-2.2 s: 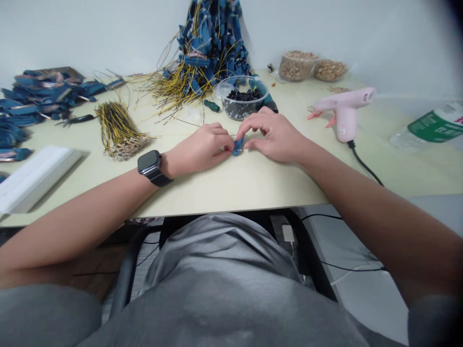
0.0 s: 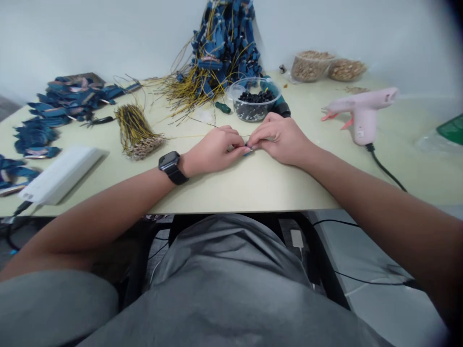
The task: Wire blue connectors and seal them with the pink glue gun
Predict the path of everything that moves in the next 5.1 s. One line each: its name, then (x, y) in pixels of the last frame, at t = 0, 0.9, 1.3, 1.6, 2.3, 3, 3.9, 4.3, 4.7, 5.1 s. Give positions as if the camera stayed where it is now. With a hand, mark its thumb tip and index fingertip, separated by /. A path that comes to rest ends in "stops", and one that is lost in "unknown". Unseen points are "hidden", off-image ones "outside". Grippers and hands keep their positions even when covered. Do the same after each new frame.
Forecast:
left hand: (248, 149)/(242, 156) (248, 149)/(239, 156) (248, 149)/(239, 155) (245, 149)/(239, 154) (237, 154)/(239, 156) (235, 149)/(236, 154) (216, 143)/(208, 144) (185, 129)/(183, 126) (182, 113)/(167, 113) (184, 115)/(167, 117)
right hand: (252, 144)/(245, 150) (250, 148)/(242, 151) (250, 147)/(243, 151) (251, 148)/(243, 151) (247, 148)/(243, 151) (245, 149)/(243, 151) stops

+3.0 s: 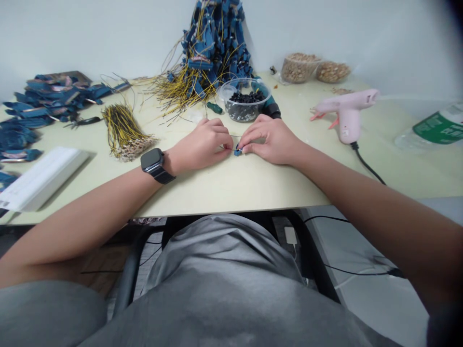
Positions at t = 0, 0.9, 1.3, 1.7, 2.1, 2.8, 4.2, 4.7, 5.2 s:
left hand: (227, 149)/(228, 154) (208, 143)/(200, 144) (176, 129)/(174, 127) (173, 113)/(157, 113) (175, 115)/(158, 117) (233, 153)/(234, 147) (235, 153)/(234, 154) (236, 157)/(233, 154) (230, 152)/(232, 155)

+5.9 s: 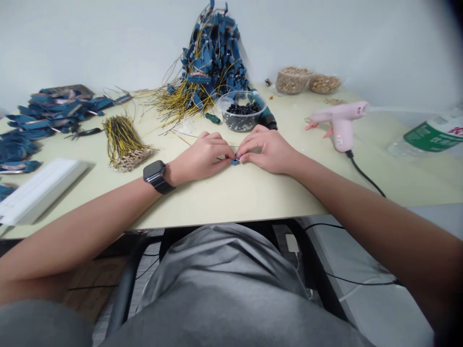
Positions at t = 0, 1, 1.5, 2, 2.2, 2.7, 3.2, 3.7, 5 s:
left hand: (230, 159)/(233, 163) (231, 162)/(232, 166) (231, 167)/(232, 155) (239, 172)/(247, 135) (240, 171)/(242, 139) (244, 171)/(234, 155) (245, 172)/(234, 159) (244, 170)/(231, 168) (238, 165)/(239, 165)
right hand: (238, 158)/(234, 161) (240, 159)/(234, 158) (246, 155)/(241, 149) (247, 150)/(247, 148) (249, 154)/(247, 154) (248, 164)/(245, 165) (247, 164)/(247, 166) stops

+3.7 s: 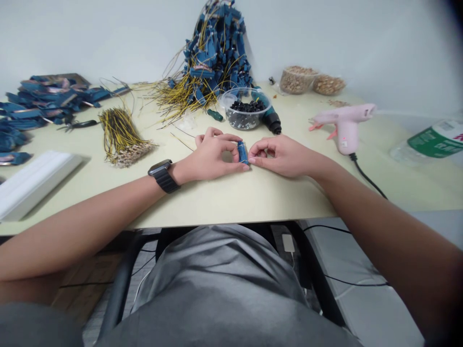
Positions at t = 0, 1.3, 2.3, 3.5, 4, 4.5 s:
right hand: (249, 164)/(251, 166) (249, 166)/(251, 165) (251, 162)/(246, 168) (248, 164)/(244, 168) (248, 163)/(244, 166) (245, 162)/(242, 161)

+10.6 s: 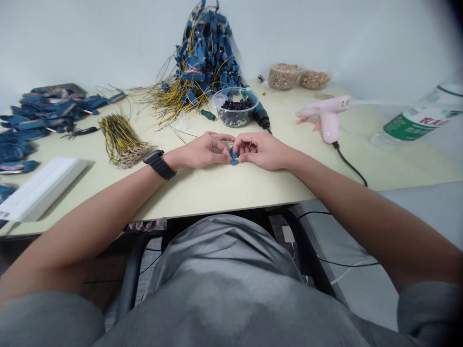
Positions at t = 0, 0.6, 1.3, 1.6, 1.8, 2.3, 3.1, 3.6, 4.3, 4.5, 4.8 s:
left hand: (235, 162)/(229, 166) (235, 163)/(229, 166) (236, 163)/(230, 165) (236, 163)/(230, 165) (235, 163)/(229, 165) (235, 163)/(228, 165) (236, 170)/(233, 141) (234, 169)/(230, 142) (236, 169)/(232, 143) (240, 169)/(233, 144) (240, 170)/(231, 151)
right hand: (238, 162)/(236, 156) (237, 161)/(237, 156) (238, 161)/(236, 156) (238, 161)/(236, 156) (238, 161)/(236, 156) (238, 161)/(236, 157) (237, 162)/(235, 156) (237, 162)/(234, 156) (245, 140)/(249, 132) (254, 135)/(260, 130) (247, 154)/(242, 149)

